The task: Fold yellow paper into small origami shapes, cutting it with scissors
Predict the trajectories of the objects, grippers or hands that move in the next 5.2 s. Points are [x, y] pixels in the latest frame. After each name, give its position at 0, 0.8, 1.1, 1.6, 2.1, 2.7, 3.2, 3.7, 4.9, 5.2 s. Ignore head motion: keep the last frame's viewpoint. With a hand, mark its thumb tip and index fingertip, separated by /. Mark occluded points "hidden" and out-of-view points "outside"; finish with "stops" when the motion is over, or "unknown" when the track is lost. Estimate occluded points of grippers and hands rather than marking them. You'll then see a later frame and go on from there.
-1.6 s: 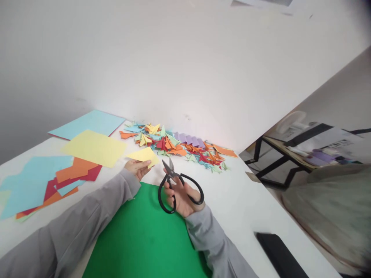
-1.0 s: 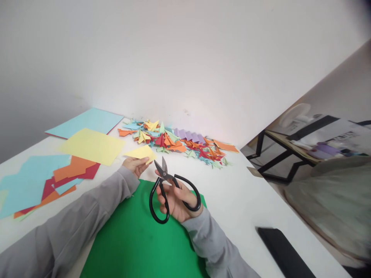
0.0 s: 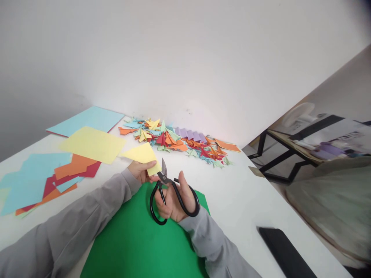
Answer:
left hand: [158, 162]/[156, 166] [157, 162]/[160, 167] [157, 167]/[161, 168] [155, 167]/[160, 168] [155, 167]/[160, 170] [155, 167]/[158, 170] [156, 168]/[161, 171] [157, 169]/[163, 171] [157, 168]/[163, 170] [155, 166]/[160, 168]
right hand: [179, 170]/[151, 175] [177, 170]/[158, 168] [181, 170]/[159, 167] [181, 170]/[157, 167] [182, 170]/[156, 167] [183, 170]/[156, 168] [185, 170]/[156, 167] [184, 171]/[157, 167] [183, 170]/[155, 169] [186, 168]/[157, 167]

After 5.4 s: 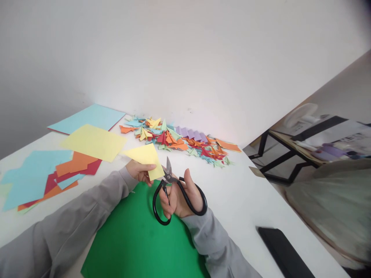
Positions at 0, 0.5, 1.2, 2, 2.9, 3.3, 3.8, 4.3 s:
folded yellow paper: [146, 154] [148, 156] [146, 156] [147, 156] [150, 158] [149, 158] [151, 159] [154, 160]
left hand: [158, 167]/[163, 168] [157, 165]/[164, 167] [156, 166]/[161, 166] [155, 165]/[161, 169] [157, 164]/[159, 161] [157, 163]/[159, 163] [159, 164]/[162, 164] [158, 163]/[163, 165]
right hand: [186, 167]/[156, 168] [185, 168]/[157, 168] [185, 168]/[156, 172] [182, 169]/[157, 178] [184, 168]/[158, 169] [186, 168]/[159, 170] [187, 166]/[159, 167] [187, 167]/[161, 167]

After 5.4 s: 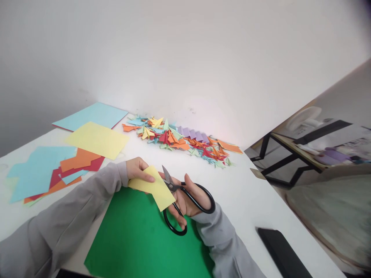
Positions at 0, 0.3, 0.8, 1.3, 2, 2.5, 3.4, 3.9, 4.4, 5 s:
black-handled scissors: [181, 194] [180, 193] [179, 191] [181, 192] [180, 191] [181, 189] [180, 189] [181, 189] [188, 181] [205, 187]
folded yellow paper: [154, 178] [154, 177] [154, 176] [152, 175] [158, 178] [157, 177] [160, 182] [159, 182] [159, 185] [169, 184]
left hand: [155, 182]/[160, 181] [158, 180]/[165, 178] [156, 179]/[163, 178] [153, 180]/[155, 184] [158, 178]/[162, 183] [156, 178]/[159, 183] [160, 183]/[163, 188] [160, 184]/[161, 188] [158, 186]/[159, 190] [156, 181]/[162, 179]
right hand: [181, 173]/[157, 177] [180, 173]/[157, 177] [181, 172]/[157, 175] [182, 172]/[158, 176] [183, 173]/[157, 179] [184, 172]/[159, 178] [182, 172]/[157, 179] [183, 171]/[157, 181] [196, 164]/[170, 173] [199, 174]/[208, 168]

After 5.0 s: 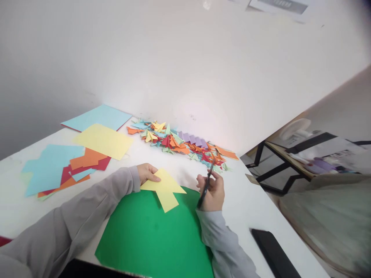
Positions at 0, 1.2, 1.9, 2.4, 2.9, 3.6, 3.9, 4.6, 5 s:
black-handled scissors: [206, 188] [227, 195] stops
folded yellow paper: [173, 184] [167, 169] [173, 167] [172, 171] [171, 172] [170, 172] [173, 168] [168, 170] [171, 172]
L-shaped yellow paper offcut: [162, 192] [154, 173] [89, 133] [103, 157] stops
left hand: [161, 181]/[166, 179] [159, 165]/[159, 163] [107, 148]/[105, 147] [174, 160]/[177, 162] [171, 171]/[174, 161] [173, 178]/[172, 157] [172, 175]/[170, 155] [167, 165]/[166, 159] [161, 172]/[170, 165]
right hand: [200, 176]/[208, 171] [177, 163]/[174, 169] [188, 162]/[187, 169] [185, 163]/[186, 169] [180, 164]/[182, 162] [174, 170]/[174, 160] [175, 168]/[179, 164] [171, 171]/[167, 168] [178, 172]/[175, 169]

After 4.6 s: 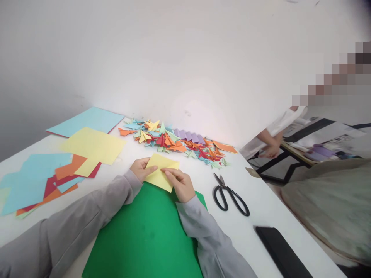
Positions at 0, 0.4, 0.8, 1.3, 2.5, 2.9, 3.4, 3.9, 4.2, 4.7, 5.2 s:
folded yellow paper: [162, 172] [165, 174] [167, 173] [165, 176] [165, 165] [164, 166] [164, 169] stops
left hand: [160, 167]/[160, 160] [154, 175]/[164, 167] [160, 182]/[165, 166] [164, 187]/[169, 176] [162, 174]/[160, 175] [163, 169]/[156, 166] [162, 168]/[160, 167] stops
right hand: [165, 173]/[161, 170] [172, 173]/[170, 170] [180, 173]/[174, 170] [175, 170]/[169, 171] [167, 172]/[167, 168] [168, 170]/[177, 165] [169, 169]/[170, 170] stops

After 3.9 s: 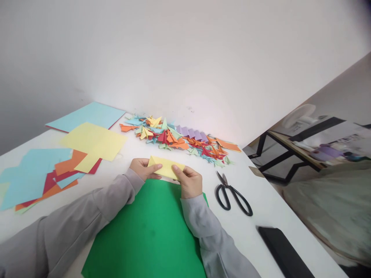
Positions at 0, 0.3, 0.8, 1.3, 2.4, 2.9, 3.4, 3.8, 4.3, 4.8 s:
left hand: [164, 165]/[162, 165] [165, 165]/[161, 165] [165, 166]/[161, 165] [165, 166]/[161, 165] [158, 157]/[158, 160] [164, 165]/[161, 164] [164, 165]/[160, 165] [162, 160]/[162, 162] stops

